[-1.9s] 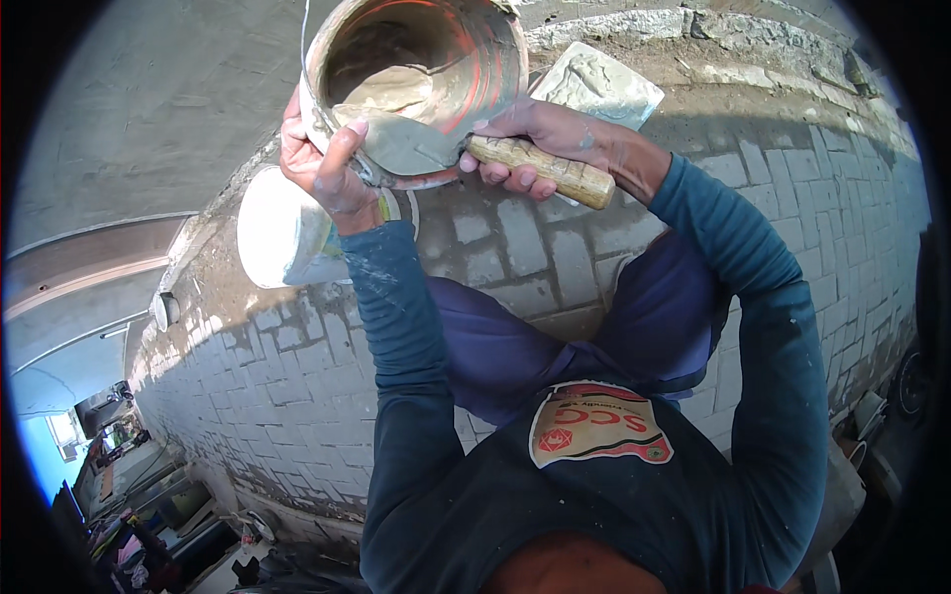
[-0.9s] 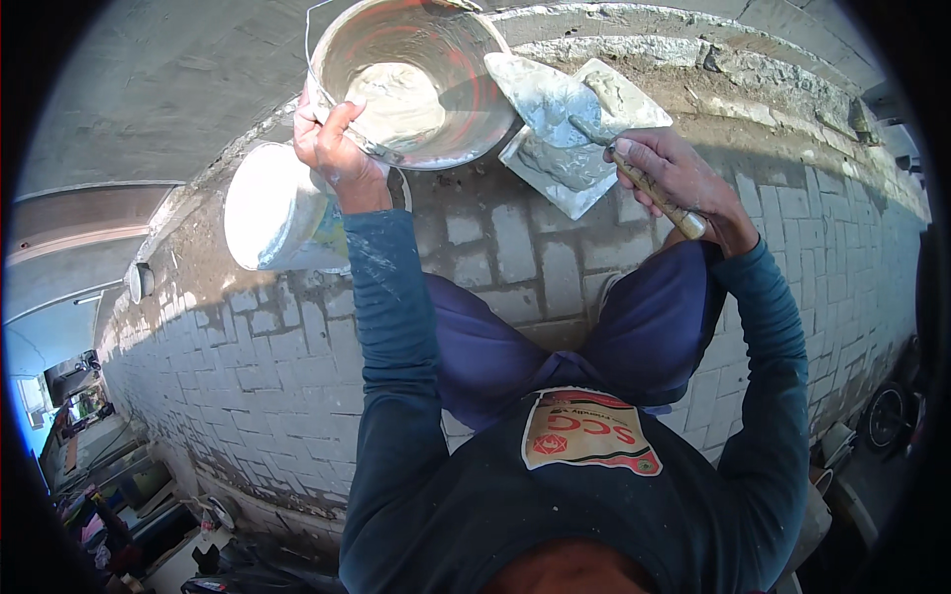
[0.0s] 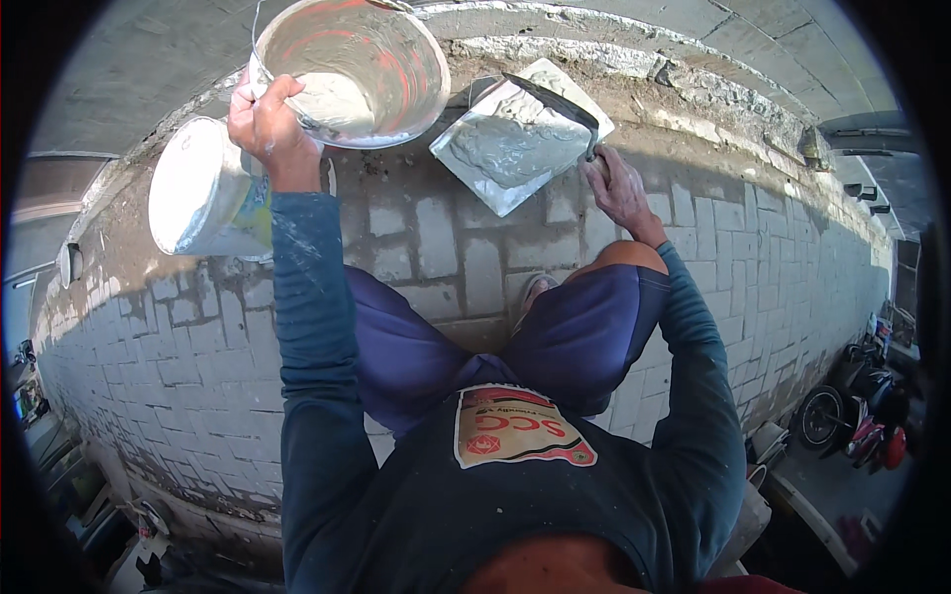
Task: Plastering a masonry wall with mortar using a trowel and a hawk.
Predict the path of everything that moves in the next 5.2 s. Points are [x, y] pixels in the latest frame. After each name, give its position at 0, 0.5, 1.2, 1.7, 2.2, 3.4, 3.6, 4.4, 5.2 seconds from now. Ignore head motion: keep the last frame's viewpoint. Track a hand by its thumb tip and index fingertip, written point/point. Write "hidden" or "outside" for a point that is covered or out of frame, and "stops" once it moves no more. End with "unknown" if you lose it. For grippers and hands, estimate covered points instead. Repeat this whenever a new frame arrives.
mortar-stained orange bucket with wire handle: [351, 73] [395, 60] [391, 60] [403, 59] [401, 63] [417, 62] [419, 65] [450, 65] [347, 66]
pointed trowel with wooden handle: [585, 120] [555, 63] [460, 30] [467, 29] [449, 78] [450, 84] [469, 44] [478, 125] [554, 160]
left hand: [295, 72]/[272, 59] [335, 70]/[324, 21] [312, 88]/[312, 26] [323, 85]/[324, 18] [334, 83]/[335, 21] [367, 77]/[360, 55] [372, 77]/[364, 63] [382, 75]/[378, 30] [294, 71]/[268, 41]
right hand: [587, 165]/[594, 147] [579, 117]/[584, 105] [477, 98]/[484, 79] [485, 92]/[490, 73] [476, 133]/[474, 126] [466, 139]/[466, 134] [475, 113]/[480, 107] [525, 113]/[508, 139] [571, 163]/[571, 177]

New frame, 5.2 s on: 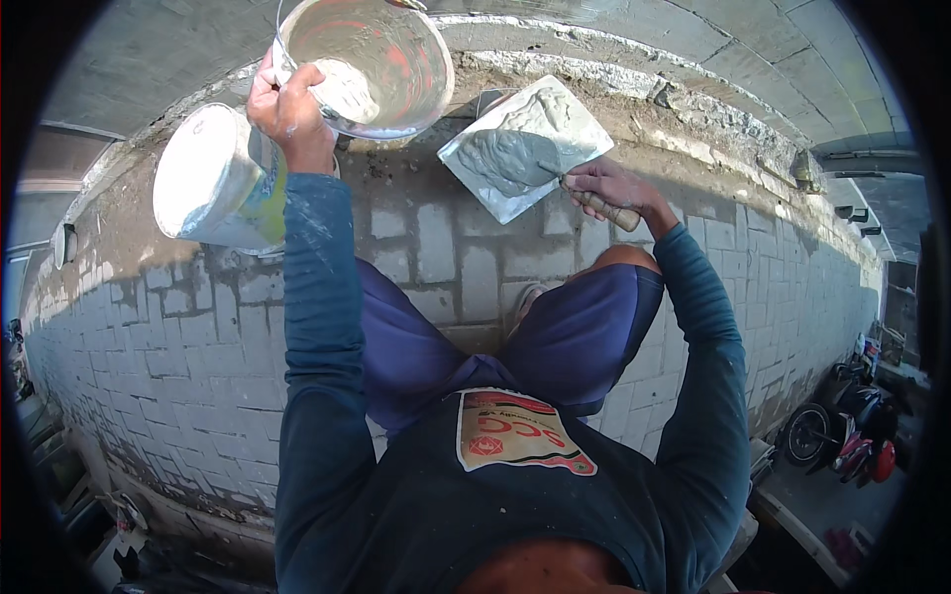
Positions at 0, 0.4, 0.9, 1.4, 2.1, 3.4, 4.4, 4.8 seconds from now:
mortar-stained orange bucket with wire handle: [364, 67] [360, 67] [371, 63] [432, 76] [404, 61] [364, 51] [385, 74] [434, 60]
pointed trowel with wooden handle: [553, 172] [576, 136] [590, 142] [541, 71] [398, 139] [419, 153] [594, 132] [559, 97]
left hand: [313, 66]/[291, 34] [311, 70]/[289, 38] [323, 67]/[297, 30] [379, 75]/[374, 63] [319, 83]/[313, 16] [319, 69]/[300, 38] [332, 71]/[318, 39] [370, 52]/[361, 30]
right hand: [569, 175]/[568, 189] [596, 183]/[596, 167] [599, 184]/[602, 161] [568, 122]/[571, 113] [433, 132]/[404, 163] [457, 181]/[440, 200] [585, 171]/[593, 161] [568, 154]/[570, 130]

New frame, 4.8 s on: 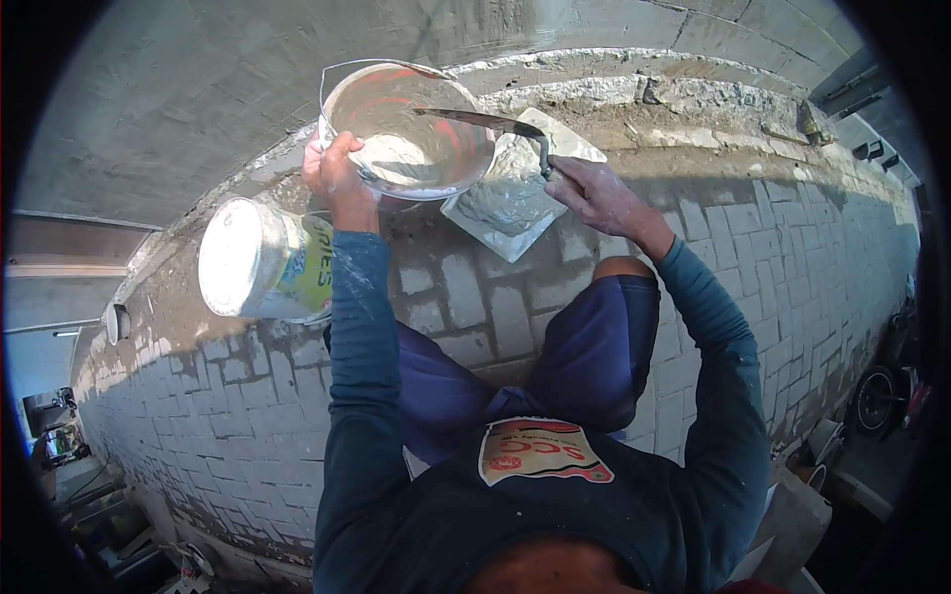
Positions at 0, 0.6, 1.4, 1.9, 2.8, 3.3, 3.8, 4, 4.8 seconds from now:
mortar-stained orange bucket with wire handle: [407, 131] [390, 110] [398, 137] [399, 161] [438, 139] [391, 124] [408, 115] [407, 128] [466, 187]
pointed trowel with wooden handle: [529, 132] [583, 162] [585, 161] [598, 156] [497, 201] [561, 173] [512, 199] [526, 132] [534, 71]
left hand: [351, 138]/[338, 119] [330, 134]/[310, 110] [321, 175]/[315, 133] [326, 192]/[320, 150] [399, 119]/[390, 111] [346, 125]/[330, 94] [369, 123]/[352, 85] [352, 137]/[335, 97] [379, 172]/[393, 121]
right hand: [549, 185]/[549, 160] [613, 196]/[611, 167] [601, 197]/[606, 166] [602, 198]/[607, 170] [523, 179]/[527, 197] [579, 202]/[578, 191] [551, 194]/[554, 213] [565, 175]/[560, 174] [571, 72]/[544, 91]

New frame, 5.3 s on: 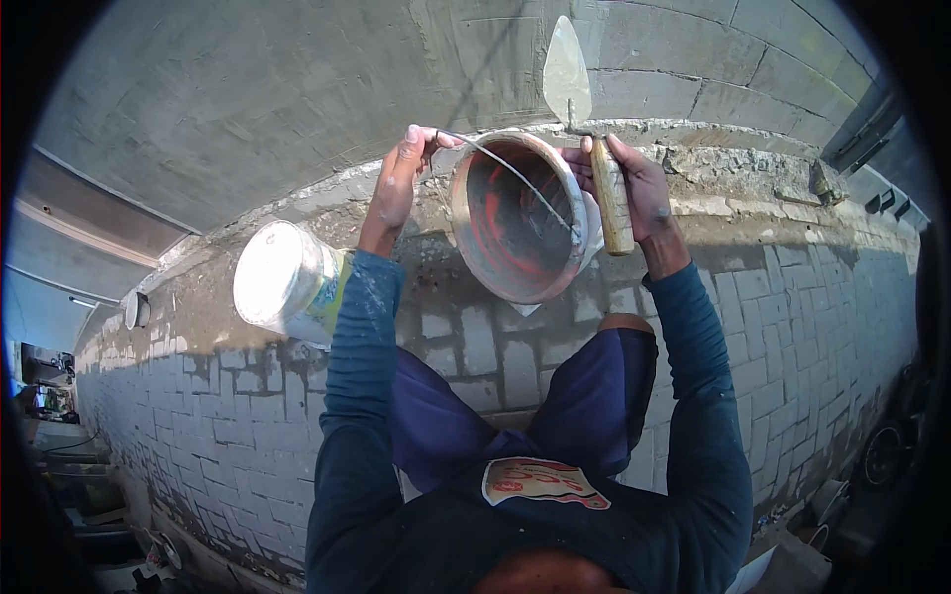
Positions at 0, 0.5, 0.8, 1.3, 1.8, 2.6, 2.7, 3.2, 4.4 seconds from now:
mortar-stained orange bucket with wire handle: [522, 217] [520, 150] [491, 175] [425, 182] [430, 169] [471, 172] [457, 163] [409, 190] [447, 186]
pointed trowel with wooden handle: [575, 122] [619, 95] [558, 128] [571, 155] [530, 209] [470, 251] [467, 238] [613, 204] [468, 261]
left hand: [422, 131]/[454, 140] [451, 249]/[516, 247] [419, 209]/[441, 194] [364, 167]/[353, 154] [391, 164]/[377, 140] [427, 178]/[399, 167] [406, 170]/[386, 153] [358, 184]/[350, 172] [382, 205]/[367, 171]
right hand: [617, 130]/[586, 143] [654, 124]/[616, 118] [607, 155]/[568, 161] [598, 185]/[612, 197] [559, 235]/[563, 241] [504, 227]/[493, 256] [508, 222]/[493, 252] [612, 243]/[615, 234] [487, 252]/[485, 278]

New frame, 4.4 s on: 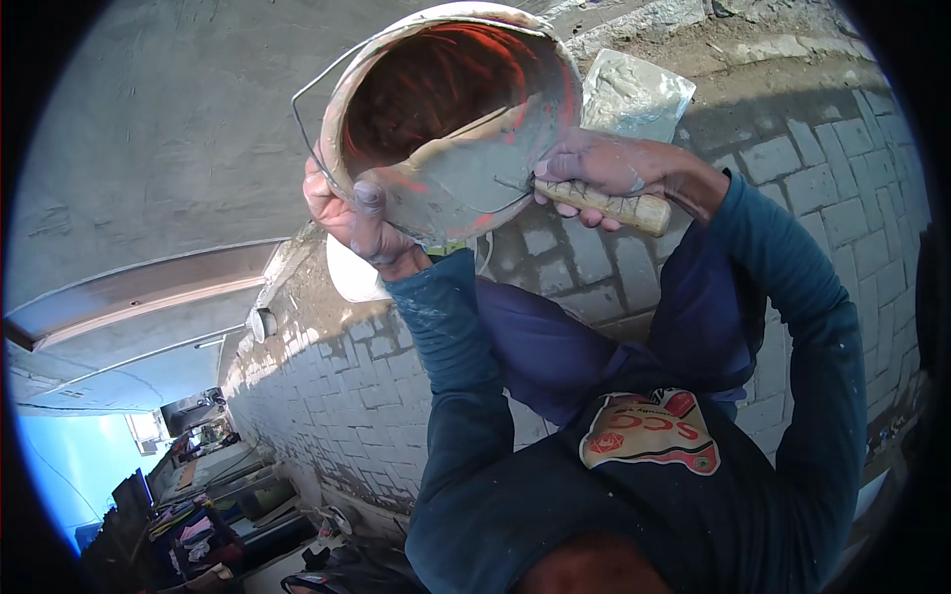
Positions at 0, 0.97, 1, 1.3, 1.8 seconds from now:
mortar-stained orange bucket with wire handle: [449, 122] [467, 128] [468, 127] [467, 119] [478, 125]
pointed trowel with wooden handle: [520, 183] [506, 212] [506, 211] [498, 206] [496, 101]
left hand: [384, 175]/[362, 147] [384, 144]/[371, 143] [385, 143]/[372, 143] [391, 149]/[380, 149] [403, 145]/[390, 140]
right hand: [536, 166]/[546, 193] [535, 201]/[535, 233] [536, 202]/[534, 233] [533, 181]/[521, 218] [543, 161]/[536, 133]

